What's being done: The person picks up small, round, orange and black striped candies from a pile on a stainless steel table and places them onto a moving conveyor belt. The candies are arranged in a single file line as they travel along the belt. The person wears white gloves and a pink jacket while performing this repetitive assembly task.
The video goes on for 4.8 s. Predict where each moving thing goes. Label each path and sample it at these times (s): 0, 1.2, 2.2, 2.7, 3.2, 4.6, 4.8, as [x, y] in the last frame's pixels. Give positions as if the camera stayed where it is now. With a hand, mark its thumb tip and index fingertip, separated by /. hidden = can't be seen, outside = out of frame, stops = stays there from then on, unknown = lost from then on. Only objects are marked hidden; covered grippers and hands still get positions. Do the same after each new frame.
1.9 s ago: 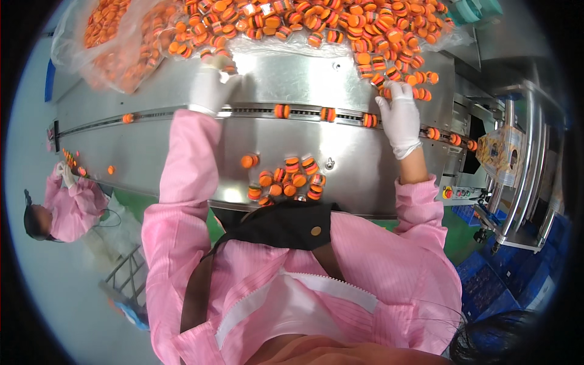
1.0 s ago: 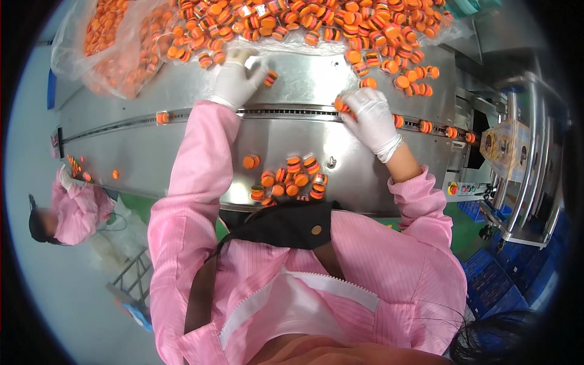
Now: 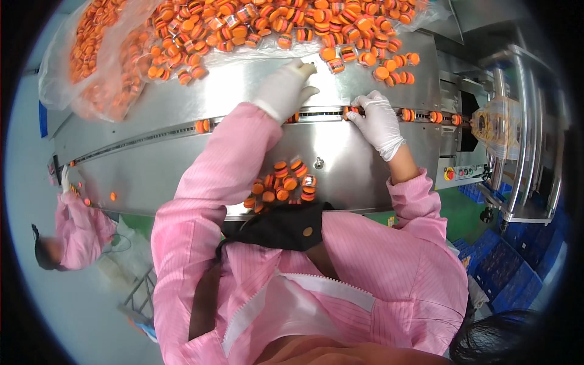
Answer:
orange striped candy: [336, 66] [259, 117] hidden hidden hidden hidden hidden
orange striped candy: hidden hidden [250, 111] [298, 111] [327, 115] hidden hidden
orange striped candy: hidden hidden [354, 81] [342, 110] hidden hidden hidden
orange striped candy: hidden [183, 79] [183, 79] [183, 79] [197, 62] hidden hidden
orange striped candy: hidden hidden hidden hidden hidden [321, 57] [291, 88]
orange striped candy: hidden hidden hidden hidden hidden [347, 69] [348, 89]
left hand: [315, 89]/[312, 73] [257, 116]/[244, 114] [249, 115]/[248, 111] [293, 123]/[298, 112] [219, 87]/[215, 72] [320, 65]/[318, 52] [295, 95]/[288, 88]
right hand: [353, 116]/[359, 107] [350, 112]/[357, 108] [355, 86]/[358, 76] [349, 118]/[344, 109] [345, 68]/[354, 58] [343, 77]/[349, 68] [350, 95]/[351, 89]

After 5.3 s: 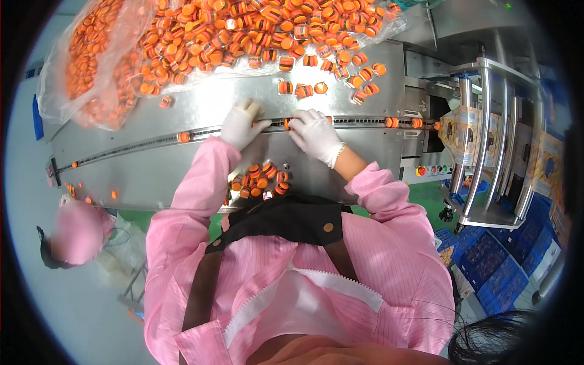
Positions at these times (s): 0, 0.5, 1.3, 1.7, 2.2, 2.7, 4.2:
orange striped candy: [274, 112] [283, 124] hidden hidden hidden hidden hidden
orange striped candy: [289, 123] [321, 123] hidden hidden hidden hidden hidden
orange striped candy: [286, 88] [262, 93] [234, 126] [258, 125] [289, 125] hidden hidden
orange striped candy: [304, 90] [302, 82] [308, 124] hidden hidden hidden hidden
orange striped candy: hidden hidden [320, 75] [307, 105] [316, 114] [324, 122] hidden
orange striped candy: hidden hidden [295, 81] [295, 81] [294, 85] [213, 132] hidden
orange striped candy: hidden hidden hidden [341, 72] [341, 72] [317, 75] hidden
left hand: [266, 125]/[262, 112] [264, 99]/[265, 90] [233, 134]/[234, 124] [233, 139]/[235, 125] [300, 96]/[300, 84] [219, 136]/[214, 132] [272, 99]/[271, 87]
right hand: [298, 132]/[292, 120] [305, 95]/[301, 84] [319, 99]/[315, 80] [302, 115]/[299, 101] [306, 126]/[310, 117] [314, 79]/[323, 68] [294, 125]/[299, 116]

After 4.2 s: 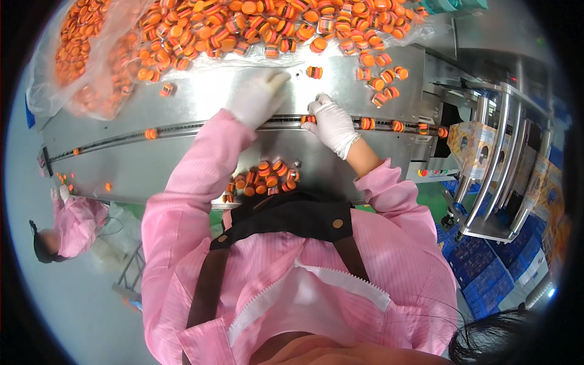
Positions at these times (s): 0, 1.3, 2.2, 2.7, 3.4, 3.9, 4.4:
orange striped candy: [272, 52] hidden [222, 125] [249, 126] hidden hidden hidden
orange striped candy: hidden [311, 48] [293, 117] [296, 121] hidden hidden hidden
orange striped candy: hidden hidden [274, 62] [268, 61] [229, 125] [257, 124] hidden
orange striped candy: hidden hidden [297, 56] [297, 56] [284, 123] [296, 122] hidden
orange striped candy: hidden hidden hidden hidden [274, 46] [285, 43] [200, 120]
orange striped candy: hidden hidden hidden hidden [312, 42] [315, 43] [294, 84]
left hand: [287, 93]/[287, 80] [276, 62]/[280, 53] [220, 123]/[223, 119] [273, 73]/[273, 61] [227, 134]/[226, 121] [283, 51]/[283, 47] [194, 121]/[194, 116]
right hand: [307, 122]/[312, 112] [318, 102]/[319, 87] [290, 120]/[291, 107] [294, 82]/[306, 66] [285, 127]/[287, 121] [310, 53]/[324, 43] [293, 94]/[298, 86]

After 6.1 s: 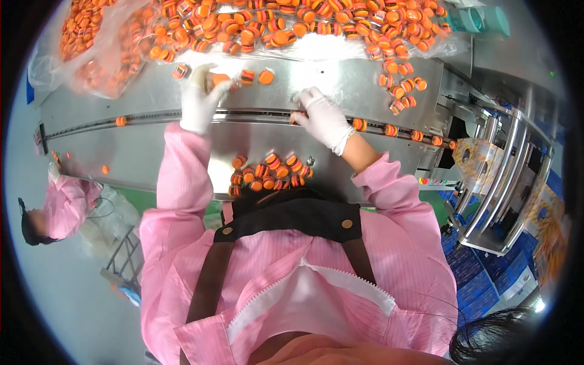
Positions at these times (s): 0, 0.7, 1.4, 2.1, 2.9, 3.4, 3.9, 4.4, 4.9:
orange striped candy: [220, 81] [249, 114] hidden hidden hidden hidden hidden hidden hidden
orange striped candy: [246, 78] [246, 78] [193, 108] [229, 114] hidden hidden hidden hidden hidden
orange striped candy: [266, 77] [266, 77] [263, 98] [271, 116] hidden hidden hidden hidden hidden
orange striped candy: hidden hidden hidden [279, 38] [273, 118] [292, 118] [292, 118] hidden hidden
orange striped candy: hidden hidden hidden hidden [235, 48] [222, 82] [210, 119] [238, 116] [238, 116]
orange striped candy: hidden hidden hidden hidden [292, 41] [288, 45] [269, 119] [282, 117] [282, 117]
orange striped candy: [182, 71] [182, 71] [182, 71] [182, 71] [182, 71] [182, 71] [182, 71] [183, 74] [217, 114]
left hand: [224, 81]/[218, 72] [248, 120]/[244, 108] [202, 115]/[200, 104] [245, 45]/[260, 33] [208, 98]/[198, 89] [249, 59]/[239, 48] [212, 117]/[211, 112] [194, 73]/[183, 67] [230, 120]/[216, 112]
right hand: [297, 115]/[298, 100] [311, 127]/[310, 122] [264, 101]/[264, 93] [282, 63]/[288, 41] [272, 121]/[275, 112] [286, 51]/[289, 37] [270, 128]/[272, 117] [277, 73]/[275, 58] [272, 55]/[276, 45]

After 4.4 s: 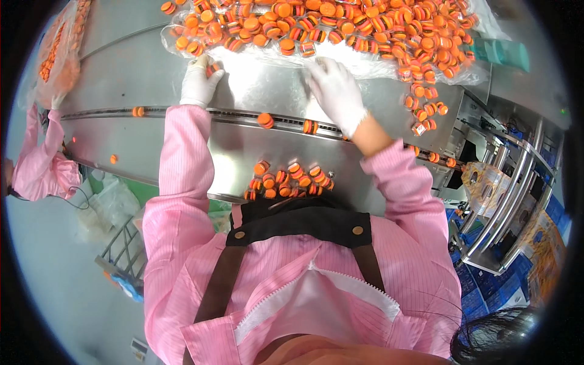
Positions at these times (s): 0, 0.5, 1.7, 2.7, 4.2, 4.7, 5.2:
orange striped candy: [212, 69] [245, 117] hidden hidden hidden hidden hidden
orange striped candy: hidden hidden [213, 115] [266, 119] hidden hidden hidden
orange striped candy: hidden hidden [305, 104] [309, 126] hidden hidden hidden
orange striped candy: hidden hidden hidden hidden [288, 122] [306, 125] hidden
orange striped candy: hidden hidden hidden hidden [246, 43] [272, 121] [291, 124]
left hand: [221, 70]/[210, 62] [254, 123]/[240, 113] [212, 113]/[209, 110] [250, 50]/[240, 46] [247, 44]/[239, 38] [269, 125]/[270, 115] [229, 52]/[221, 41]
right hand: [310, 83]/[310, 67] [306, 63]/[310, 53] [304, 110]/[302, 105] [302, 56]/[300, 49] [288, 123]/[291, 116] [311, 56]/[317, 45] [301, 88]/[303, 84]

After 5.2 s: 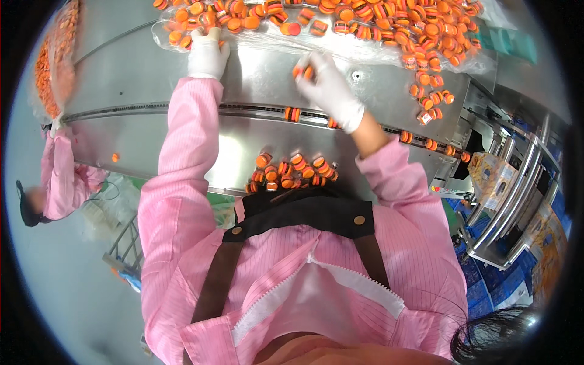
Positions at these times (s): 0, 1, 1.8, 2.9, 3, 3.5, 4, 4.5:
orange striped candy: [304, 73] [328, 119] hidden hidden hidden hidden hidden hidden
orange striped candy: [220, 43] [284, 113] hidden hidden hidden hidden hidden hidden
orange striped candy: hidden [252, 25] [278, 115] hidden hidden hidden hidden hidden
orange striped candy: [318, 28] [317, 49] [327, 119] hidden hidden hidden hidden hidden
orange striped candy: hidden hidden hidden [281, 112] [286, 113] [312, 117] hidden hidden
orange striped candy: hidden hidden [248, 28] [248, 28] [248, 28] [251, 34] [274, 110] [304, 115]
orange striped candy: hidden hidden hidden hidden hidden hidden [326, 122] [353, 124]
left hand: [226, 44]/[217, 32] [256, 30]/[249, 15] [286, 119]/[271, 117] [274, 119]/[278, 112] [282, 123]/[285, 115] [249, 42]/[257, 27] [270, 115]/[273, 101] [256, 16]/[264, 7]
right hand: [301, 77]/[303, 73] [314, 51]/[318, 42] [336, 80]/[348, 71] [339, 68]/[344, 53] [346, 44]/[341, 27] [340, 37]/[331, 25] [325, 127]/[326, 115] [354, 81]/[357, 67]

